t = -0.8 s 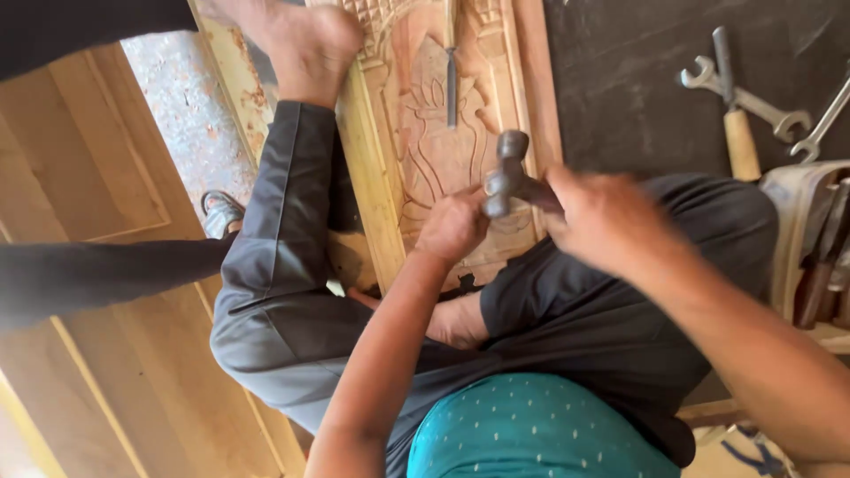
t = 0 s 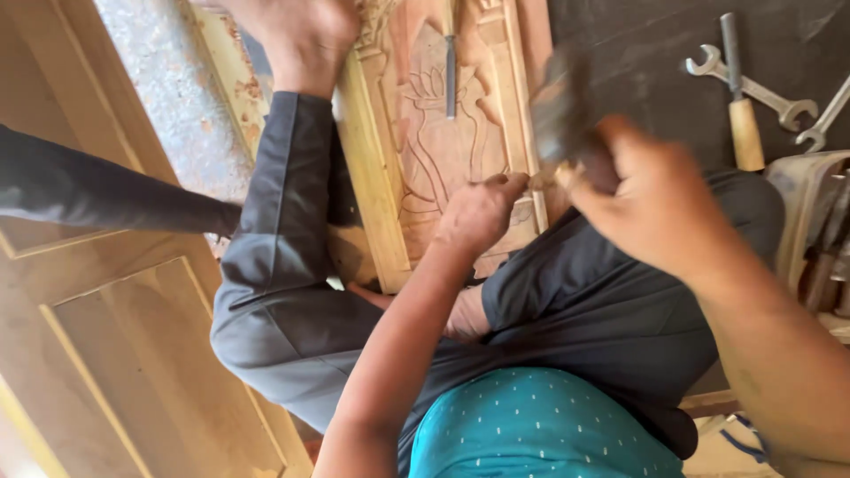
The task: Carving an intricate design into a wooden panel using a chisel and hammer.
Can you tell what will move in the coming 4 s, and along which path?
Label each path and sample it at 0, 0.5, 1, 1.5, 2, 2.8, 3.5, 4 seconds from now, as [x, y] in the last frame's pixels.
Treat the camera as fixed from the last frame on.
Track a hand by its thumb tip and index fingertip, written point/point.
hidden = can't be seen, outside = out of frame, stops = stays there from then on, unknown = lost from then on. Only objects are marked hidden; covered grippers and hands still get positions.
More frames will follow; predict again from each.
ball-peen hammer: [571, 133] [529, 155] [532, 172] [786, 160] [572, 134] [529, 155] [833, 144] [544, 159]
chisel with darker wooden handle: [529, 183] [518, 177] [507, 170] [496, 164] [529, 173] [507, 176] [488, 179] hidden
left hand: [503, 191]/[517, 181] [497, 196]/[504, 186] [498, 196]/[503, 184] [503, 186]/[500, 182] [509, 181]/[526, 168] [504, 185]/[502, 183] [509, 183]/[512, 173] [510, 187]/[512, 176]
right hand: [570, 175]/[590, 159] [561, 184]/[583, 163] [562, 201]/[582, 180] [653, 191]/[671, 200] [563, 181]/[590, 156] [565, 194]/[579, 164] [646, 182]/[689, 170] [576, 175]/[590, 161]

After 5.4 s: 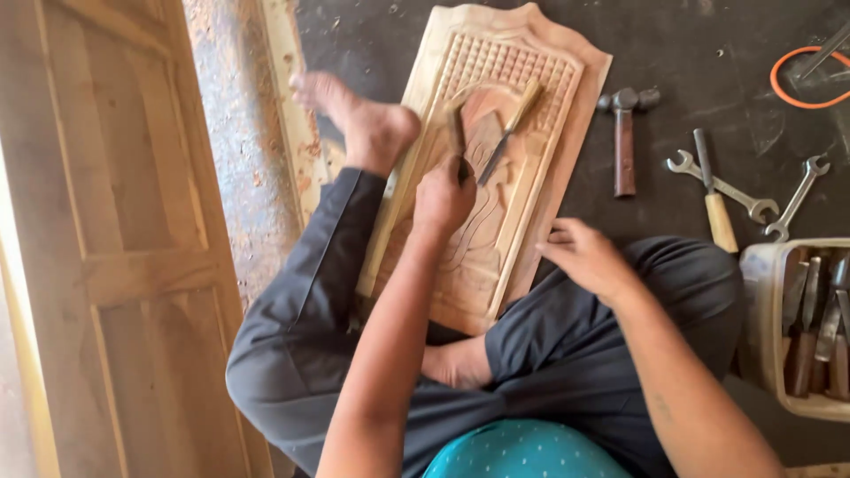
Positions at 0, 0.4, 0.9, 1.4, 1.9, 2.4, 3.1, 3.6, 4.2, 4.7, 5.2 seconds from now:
ball-peen hammer: [624, 130] [649, 98] [640, 120] [609, 240] [685, 202] [549, 179] [509, 193] [503, 212] [506, 218] hidden hidden
chisel with darker wooden handle: [457, 143] [483, 91] [454, 96] stops
chisel with light wooden handle: [509, 130] [509, 130] [476, 121] [448, 203] [466, 221] [507, 241] [505, 229] [485, 243] [479, 234] [475, 228] [487, 215]
left hand: [467, 170]/[462, 164] [488, 120]/[485, 117] [487, 176]/[478, 171] [482, 237]/[480, 229] [488, 247]/[488, 239] [498, 252]/[503, 250] [499, 246]/[504, 236] [497, 249]/[499, 239] [497, 249]/[494, 246] [496, 241]/[495, 224] [494, 234]/[497, 212]
right hand: [542, 245]/[557, 222] [617, 138]/[646, 115] [628, 141]/[635, 135] [580, 267]/[589, 263] [608, 232]/[619, 228] [530, 223]/[546, 193] [526, 231]/[539, 213] [527, 228]/[532, 207] [529, 230]/[539, 217] unknown

